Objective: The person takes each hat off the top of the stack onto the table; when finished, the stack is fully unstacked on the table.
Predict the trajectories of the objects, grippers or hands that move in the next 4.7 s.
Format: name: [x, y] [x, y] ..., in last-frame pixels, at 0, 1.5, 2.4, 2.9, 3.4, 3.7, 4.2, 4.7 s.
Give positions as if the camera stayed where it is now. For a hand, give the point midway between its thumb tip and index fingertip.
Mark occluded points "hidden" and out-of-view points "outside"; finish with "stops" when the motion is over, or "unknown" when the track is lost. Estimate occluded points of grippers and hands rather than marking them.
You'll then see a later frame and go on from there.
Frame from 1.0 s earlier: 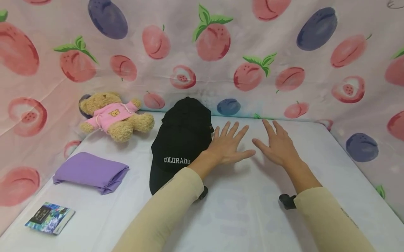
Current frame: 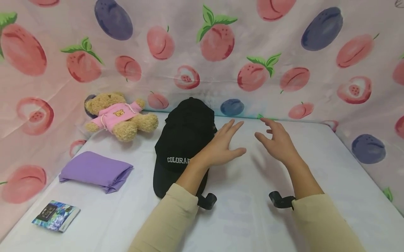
black COLORADO cap: [182, 153] [182, 153] [182, 153] [182, 154] [183, 154] [183, 153] [185, 149] [189, 144]
left hand: [246, 135] [191, 126] [167, 138] [165, 149] [167, 147] [167, 147] [167, 144] [171, 138]
right hand: [259, 125] [226, 131] [212, 144] [209, 149] [207, 149] [207, 148] [208, 144] [212, 136]

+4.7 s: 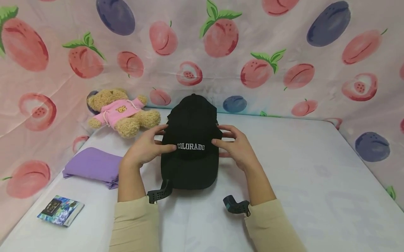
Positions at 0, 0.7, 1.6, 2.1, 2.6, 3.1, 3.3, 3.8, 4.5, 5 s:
black COLORADO cap: [191, 141] [203, 134] [225, 128] [237, 127] [250, 128] [262, 129] [265, 131] [272, 133] [280, 136] [281, 139]
left hand: [174, 135] [184, 127] [204, 121] [217, 120] [229, 121] [243, 123] [246, 124] [254, 128] [261, 133] [262, 135]
right hand: [215, 133] [229, 123] [249, 116] [262, 115] [274, 116] [284, 120] [287, 121] [293, 123] [299, 128] [298, 133]

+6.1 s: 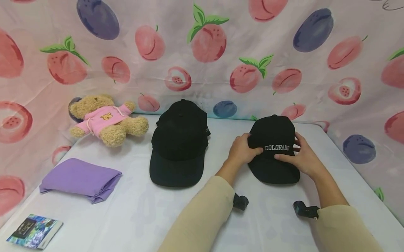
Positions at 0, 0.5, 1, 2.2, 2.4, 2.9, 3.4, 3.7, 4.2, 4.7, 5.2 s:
black COLORADO cap: [274, 145] [278, 145] [281, 145] [288, 141] [290, 141] [293, 141] [295, 141] [296, 140] [298, 138] stops
left hand: [257, 141] [260, 143] [261, 145] [252, 151] [248, 153] [244, 153] [227, 149] [214, 146] [201, 142] [181, 135] [162, 134]
right hand: [285, 142] [288, 140] [291, 139] [299, 135] [302, 135] [306, 135] [308, 134] [310, 134] [313, 133] [314, 132] [316, 131]

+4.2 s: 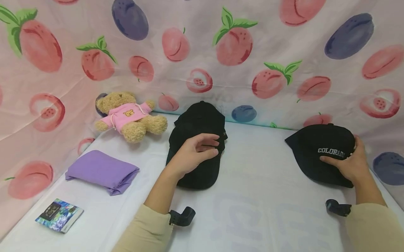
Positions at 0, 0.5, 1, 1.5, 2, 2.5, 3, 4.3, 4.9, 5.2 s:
left hand: [219, 145] [200, 137] [181, 134] [175, 139] [175, 143] [176, 145] stops
right hand: [340, 145] [342, 144] [344, 144] [344, 144] [344, 144] [347, 145] [349, 145] [309, 138] [291, 138] [283, 137]

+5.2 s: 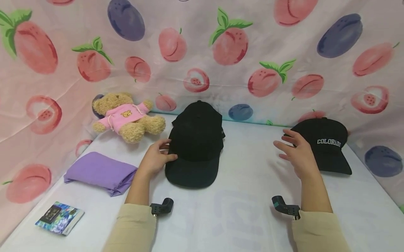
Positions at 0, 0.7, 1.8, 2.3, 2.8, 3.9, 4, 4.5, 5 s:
plain black cap: [194, 148] [194, 148] [194, 148] [194, 148] [194, 148] [198, 143] [199, 142] [209, 140] [218, 137]
right hand: [280, 134] [262, 135] [232, 140] [220, 144] [216, 147] [222, 142] [223, 141] [234, 138] [242, 135]

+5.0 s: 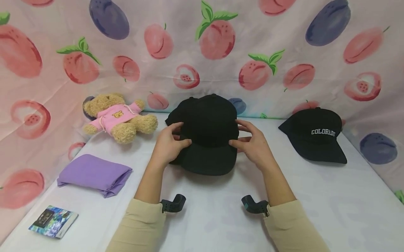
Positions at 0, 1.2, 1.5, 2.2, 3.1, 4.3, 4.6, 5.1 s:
plain black cap: [209, 134] [228, 129] [232, 129] [240, 130] [250, 134] [254, 136] [255, 135] [258, 134]
left hand: [188, 131] [207, 126] [211, 127] [220, 127] [231, 132] [236, 135] [238, 135] [241, 136]
right hand: [233, 130] [252, 126] [256, 126] [264, 125] [273, 133] [270, 136] [270, 135] [272, 130]

